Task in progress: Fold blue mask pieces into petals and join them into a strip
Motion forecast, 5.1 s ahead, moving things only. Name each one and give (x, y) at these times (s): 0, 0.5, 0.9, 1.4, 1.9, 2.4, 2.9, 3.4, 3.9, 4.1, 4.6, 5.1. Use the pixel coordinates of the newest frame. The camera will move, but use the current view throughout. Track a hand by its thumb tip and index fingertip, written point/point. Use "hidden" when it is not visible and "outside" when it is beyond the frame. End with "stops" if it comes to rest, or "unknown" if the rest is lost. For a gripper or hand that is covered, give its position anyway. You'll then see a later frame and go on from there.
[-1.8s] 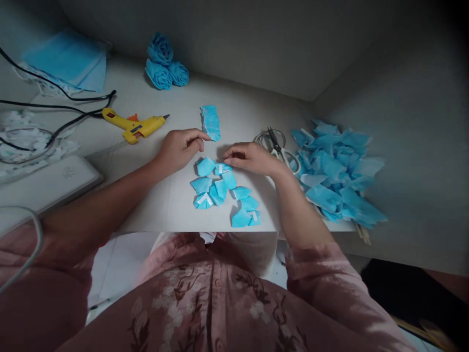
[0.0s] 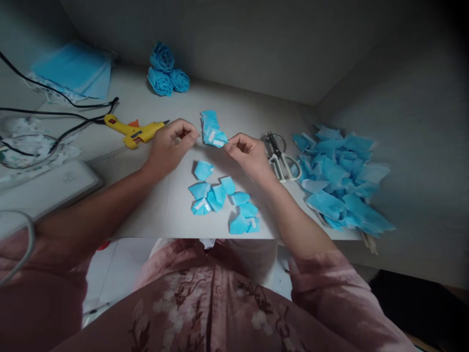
blue mask petal with white tape: (215, 138) (215, 142) (213, 144) (214, 144) (213, 142) (207, 147) (209, 151) (208, 148) (213, 140) (214, 140) (215, 143) (216, 145)
left hand: (196, 136)/(196, 142) (208, 153)/(209, 152) (208, 155)/(207, 157) (205, 154)/(206, 158) (204, 139)/(199, 143) (213, 156)/(208, 154) (210, 158)/(207, 160) (208, 153)/(202, 155) (199, 136)/(196, 144) (205, 143)/(202, 150) (209, 154)/(209, 155) (207, 155)/(211, 156)
right hand: (223, 146)/(226, 151) (214, 150)/(220, 157) (215, 154)/(216, 159) (214, 155)/(217, 159) (215, 148)/(220, 155) (213, 152)/(216, 158) (212, 158)/(218, 162) (212, 155)/(219, 161) (220, 148)/(224, 154) (220, 149)/(223, 154) (212, 151)/(219, 157) (213, 154)/(219, 160)

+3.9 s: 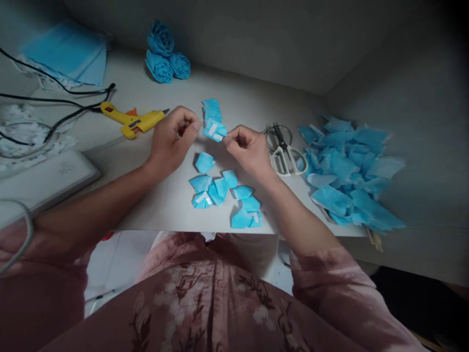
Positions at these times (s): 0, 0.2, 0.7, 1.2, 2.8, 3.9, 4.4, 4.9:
blue mask petal with white tape: (215, 130) (216, 130) (217, 134) (218, 136) (215, 128) (215, 138) (218, 138) (216, 143)
left hand: (200, 125)/(197, 134) (207, 133)/(203, 141) (210, 146)/(211, 146) (209, 147)/(212, 148) unknown
right hand: (223, 139)/(227, 146) (223, 140)/(226, 146) (214, 141)/(222, 149) (215, 145)/(221, 152) (223, 136)/(225, 143) (219, 137)/(221, 142) (219, 137)/(219, 141) (217, 140)/(216, 145)

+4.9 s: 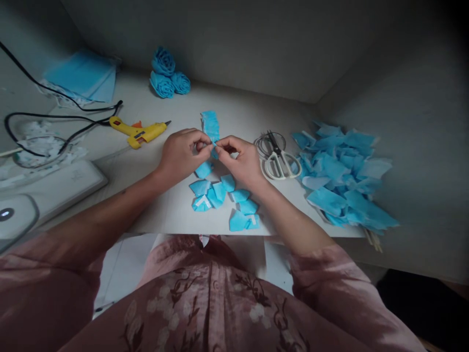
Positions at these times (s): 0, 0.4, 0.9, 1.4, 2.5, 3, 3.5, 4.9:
blue mask petal with white tape: (214, 150) (214, 150) (214, 150) (214, 150) (232, 132) (231, 133) (218, 141) (228, 134)
right hand: (215, 148)/(214, 152) (215, 148)/(214, 152) (215, 149)/(214, 153) (216, 149)/(215, 153) (234, 130)/(234, 135) (234, 132)/(234, 135) (223, 137)/(223, 133) (233, 131)/(235, 137)

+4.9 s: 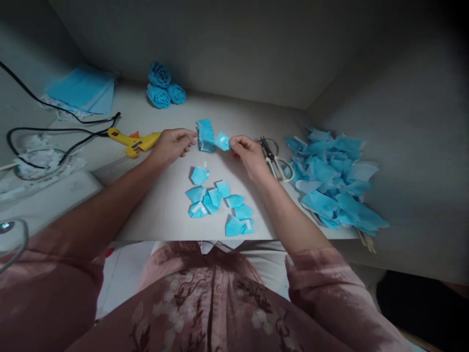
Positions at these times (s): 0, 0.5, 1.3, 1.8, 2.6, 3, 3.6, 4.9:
blue mask petal with white tape: (222, 142) (206, 149) stops
left hand: (191, 139)/(199, 138) (199, 146)/(200, 150) (199, 148)/(199, 150) (198, 149)/(199, 151) (195, 147)/(204, 150) (198, 149)/(204, 148) (201, 161)/(202, 165) unknown
right hand: (227, 139)/(230, 145) (211, 147)/(212, 150) (214, 149)/(215, 149) (223, 149)/(211, 147) (223, 150)/(208, 148) (222, 152)/(208, 150) (229, 142)/(220, 134) (201, 188)/(191, 181)

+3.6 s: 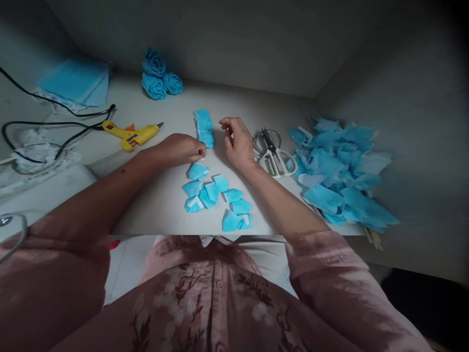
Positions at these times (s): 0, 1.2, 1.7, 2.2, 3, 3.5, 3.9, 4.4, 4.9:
blue mask petal with white tape: (198, 171) (197, 175) (201, 160) (209, 135) (207, 136) (209, 145) (206, 138) (209, 133) (210, 135)
small blue mask petal: hidden hidden hidden (197, 148) (207, 163) stops
right hand: (228, 134)/(217, 125) (198, 182)/(187, 175) (200, 154)/(191, 151) (213, 128)/(207, 119) (213, 127)/(209, 119) (205, 136)/(205, 123) (219, 119)/(212, 115) (211, 129)/(209, 118) (221, 118)/(213, 116)

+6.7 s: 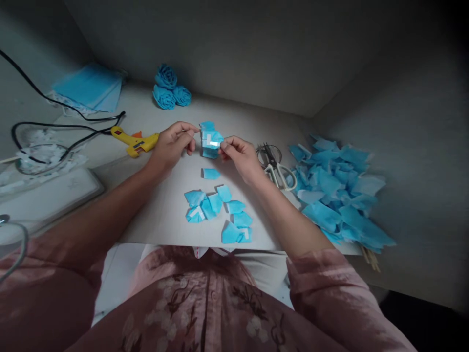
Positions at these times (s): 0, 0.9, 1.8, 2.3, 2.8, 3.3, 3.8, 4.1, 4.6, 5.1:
blue mask petal with white tape: (213, 141) (212, 150) (213, 154) (212, 153) (209, 146) (208, 147) (211, 138) (210, 143) stops
left hand: (201, 128)/(197, 134) (207, 150)/(199, 161) (208, 157)/(202, 163) (207, 155)/(198, 162) (202, 147)/(195, 156) (204, 145)/(194, 154) (206, 149)/(206, 155) (206, 150)/(206, 151) (207, 152)/(207, 154) (204, 152)/(206, 156)
right hand: (217, 140)/(220, 149) (210, 151)/(209, 137) (213, 148)/(210, 141) (216, 147)/(210, 142) (222, 137)/(215, 137) (213, 147)/(219, 156) (218, 143)/(220, 150) (211, 146)/(213, 154) stops

